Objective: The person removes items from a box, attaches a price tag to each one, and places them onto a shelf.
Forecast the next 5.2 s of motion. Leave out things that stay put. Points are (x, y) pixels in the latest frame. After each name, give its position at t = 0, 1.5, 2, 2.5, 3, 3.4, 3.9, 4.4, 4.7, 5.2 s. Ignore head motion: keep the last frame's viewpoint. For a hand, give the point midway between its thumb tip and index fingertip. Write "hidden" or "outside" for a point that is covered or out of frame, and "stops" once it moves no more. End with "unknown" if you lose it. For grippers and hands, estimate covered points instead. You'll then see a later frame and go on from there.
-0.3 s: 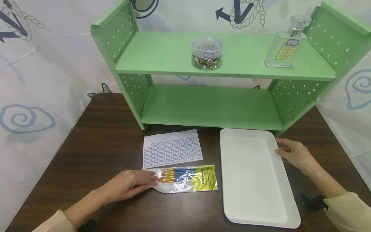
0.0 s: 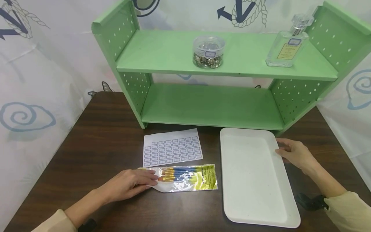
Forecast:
left hand: (149, 185) (141, 139) (141, 139) (142, 137) (142, 139) (143, 139) (142, 140) (140, 140) (140, 139) (141, 134)
right hand: (270, 146) (270, 146) (270, 146) (270, 146) (273, 140) (244, 125) (200, 135) (194, 135) (192, 137) (196, 131)

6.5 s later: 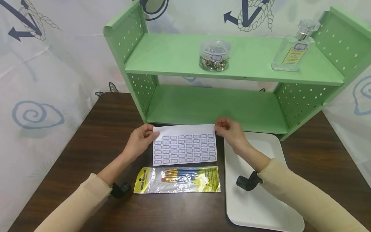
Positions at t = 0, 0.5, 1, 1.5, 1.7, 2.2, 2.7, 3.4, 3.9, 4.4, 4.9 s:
sheet of price labels: (185, 144) (187, 146) (187, 148) (188, 149) (186, 149) (186, 150) (186, 150) (184, 151) (183, 149) (179, 147) (177, 147)
small price tag sticker: hidden hidden hidden hidden hidden hidden (169, 139) (169, 139) (171, 136) (180, 134) (190, 142)
right hand: (210, 125) (179, 130) (163, 138) (164, 138) (164, 138) (164, 139) (165, 140) (165, 139) (167, 135) (176, 133) (185, 141)

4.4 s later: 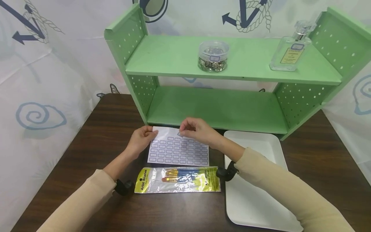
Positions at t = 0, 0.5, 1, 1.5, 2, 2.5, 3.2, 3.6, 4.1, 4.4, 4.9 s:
small price tag sticker: (180, 134) (190, 142) (191, 144) (194, 147) (196, 153) (197, 155) (197, 154) (196, 158) (195, 165) (193, 169) (192, 172)
left hand: (153, 132) (150, 133) (147, 133) (174, 143) (189, 152) (190, 154) (189, 155) (189, 158) (187, 165) (185, 169) (184, 173)
right hand: (176, 133) (185, 141) (187, 144) (189, 147) (193, 152) (194, 154) (196, 157) (195, 159) (194, 165) (192, 169) (191, 171)

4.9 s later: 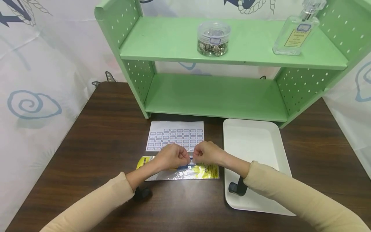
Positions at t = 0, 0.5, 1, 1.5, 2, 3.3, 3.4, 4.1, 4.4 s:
right hand: (190, 161) (191, 161) (191, 161) (191, 161) (191, 161) (213, 134) (223, 125) (334, 86) (318, 88)

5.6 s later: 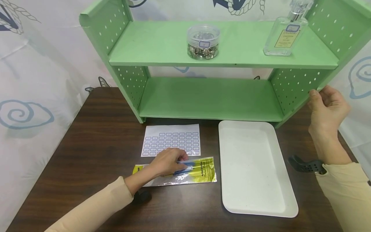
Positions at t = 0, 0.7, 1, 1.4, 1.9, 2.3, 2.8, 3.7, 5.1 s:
pack of paintbrushes: (174, 173) (173, 170) (171, 165) (170, 149) (175, 121) (181, 111) (185, 107) stops
small price tag sticker: (190, 168) (187, 165) (185, 160) (183, 144) (189, 117) (195, 108) (198, 104) stops
left hand: (182, 165) (180, 163) (177, 158) (176, 141) (182, 114) (189, 104) (193, 100) (194, 100) (180, 106)
right hand: (307, 88) (307, 88) (308, 88) (307, 88) (307, 88) (307, 88) (308, 88) (308, 89) (325, 93)

